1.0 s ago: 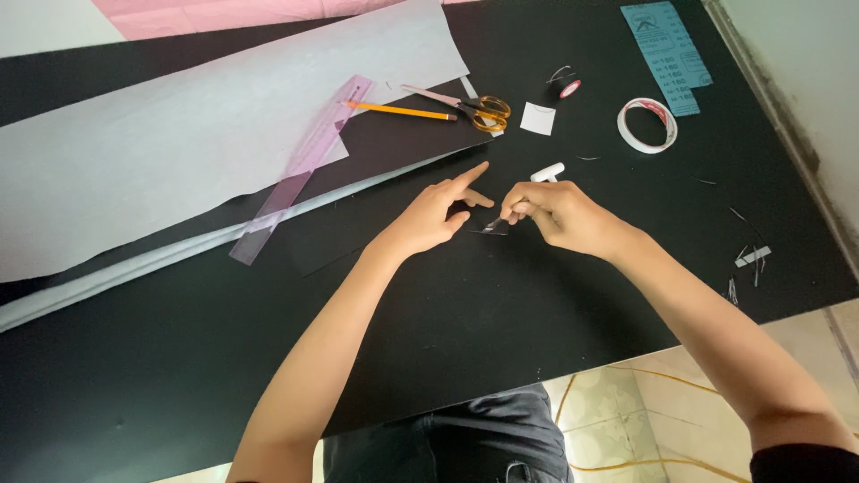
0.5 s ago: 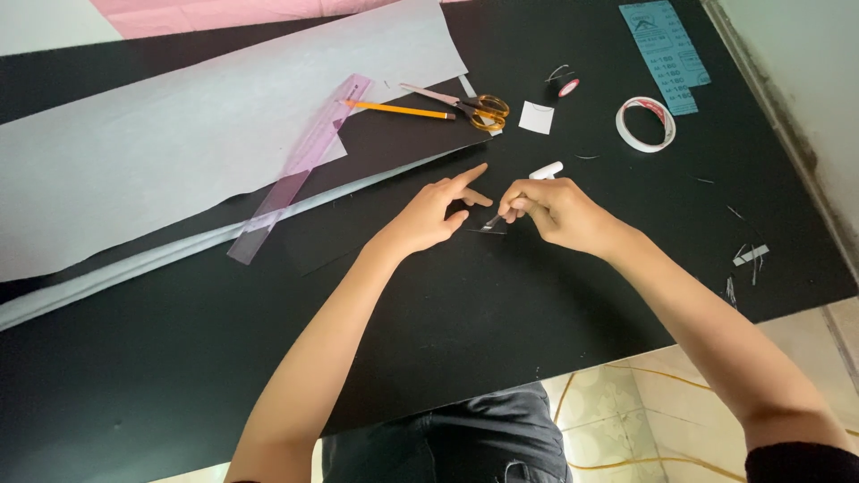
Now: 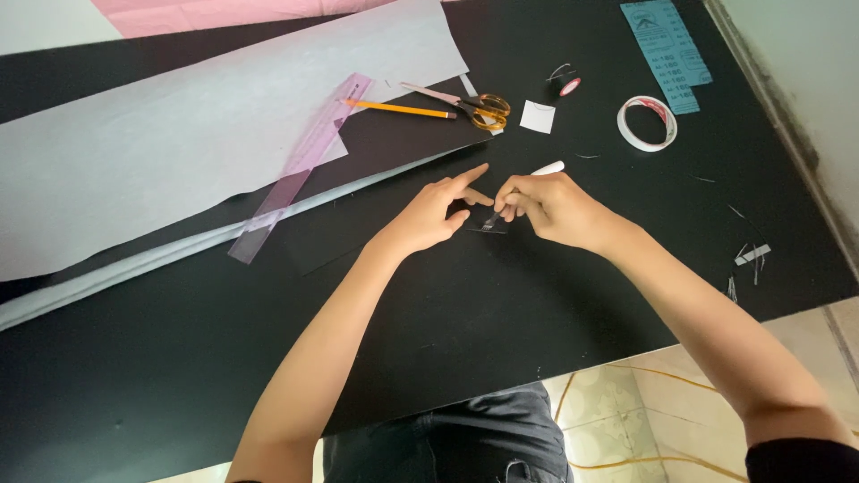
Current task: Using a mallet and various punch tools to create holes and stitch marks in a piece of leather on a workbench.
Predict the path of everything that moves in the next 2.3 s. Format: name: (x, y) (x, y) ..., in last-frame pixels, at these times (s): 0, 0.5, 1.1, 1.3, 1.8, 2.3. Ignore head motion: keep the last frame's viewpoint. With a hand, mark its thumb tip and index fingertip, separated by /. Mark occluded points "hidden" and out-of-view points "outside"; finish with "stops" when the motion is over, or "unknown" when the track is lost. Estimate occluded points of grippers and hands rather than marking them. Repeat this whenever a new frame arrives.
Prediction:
white mallet: (552, 172) (552, 172) (552, 172) (552, 172) (561, 187) (556, 183)
left hand: (466, 216)/(488, 167) (466, 216)/(489, 167) (469, 217)/(491, 184) (496, 230)/(500, 205) (497, 230)/(492, 226) (498, 227)/(493, 224)
right hand: (507, 197)/(500, 212) (508, 198)/(500, 209) (498, 209)/(492, 219) (499, 213)/(489, 222) (577, 212)/(582, 207) (582, 218)/(572, 205)

